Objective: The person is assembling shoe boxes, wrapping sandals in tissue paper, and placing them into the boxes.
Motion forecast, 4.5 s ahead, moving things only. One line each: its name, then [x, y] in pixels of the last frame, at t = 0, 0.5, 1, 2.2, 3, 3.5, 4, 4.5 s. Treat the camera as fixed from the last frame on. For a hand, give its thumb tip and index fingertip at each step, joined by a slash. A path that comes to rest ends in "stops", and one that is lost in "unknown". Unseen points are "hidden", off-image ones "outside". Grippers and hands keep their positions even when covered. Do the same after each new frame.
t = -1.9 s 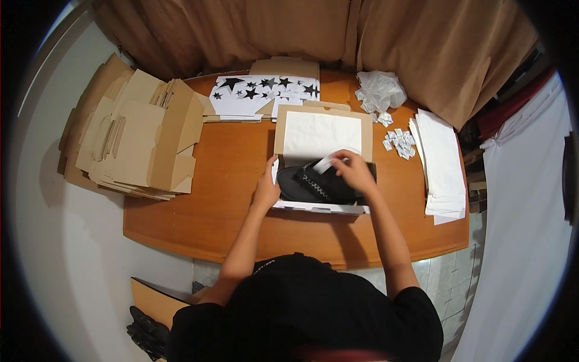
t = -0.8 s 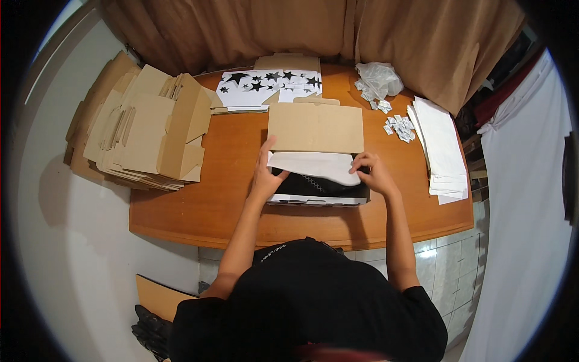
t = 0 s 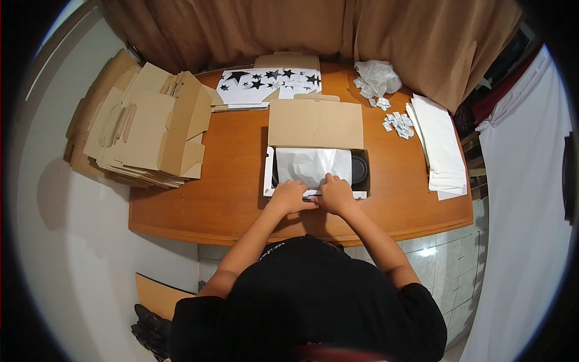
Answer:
white tissue paper sheet: [314, 167] [312, 167] [313, 167] hidden [322, 178] [322, 178] hidden hidden
left hand: [313, 206]/[305, 192] [317, 203]/[320, 191] [326, 201]/[329, 191] [292, 195]/[276, 179] [289, 162]/[274, 157] [297, 155]/[277, 147] [295, 194]/[282, 185] [298, 195]/[290, 193]
right hand: [314, 199]/[327, 192] [334, 179]/[340, 179] [369, 120]/[365, 121] [353, 186]/[365, 172] [348, 192]/[372, 166] [352, 189]/[375, 161] [353, 186]/[364, 170] [342, 192]/[355, 174]

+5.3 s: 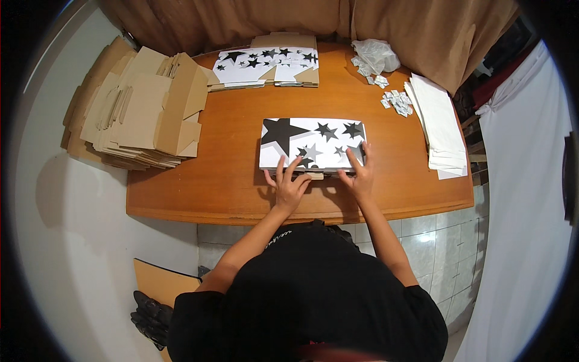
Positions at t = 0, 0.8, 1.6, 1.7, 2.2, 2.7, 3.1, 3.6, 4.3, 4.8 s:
left hand: [308, 181]/[306, 180] [308, 175]/[309, 173] [307, 175]/[311, 172] [306, 175]/[311, 171] [309, 173]/[308, 167] [298, 170]/[288, 158] [282, 163]/[259, 150] [342, 172]/[336, 150] [361, 170]/[361, 146] [362, 172]/[360, 147]
right hand: [339, 170]/[350, 150] [329, 175]/[326, 167] [323, 179]/[321, 171] [323, 174]/[322, 169] [323, 169]/[326, 166] [364, 141]/[367, 132] [366, 146]/[363, 134] [365, 148]/[361, 139] stops

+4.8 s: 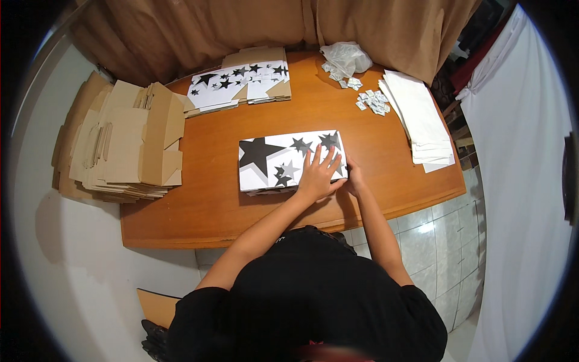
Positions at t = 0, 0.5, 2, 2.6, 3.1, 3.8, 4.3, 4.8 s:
star-patterned shoe box: [292, 162] [295, 161] [219, 267] outside outside hidden hidden hidden
left hand: [345, 180]/[340, 155] [267, 170]/[241, 155] [232, 307]/[215, 287] outside outside unknown
right hand: [346, 157]/[340, 146] [344, 154]/[345, 137] [262, 276]/[246, 250] outside outside unknown

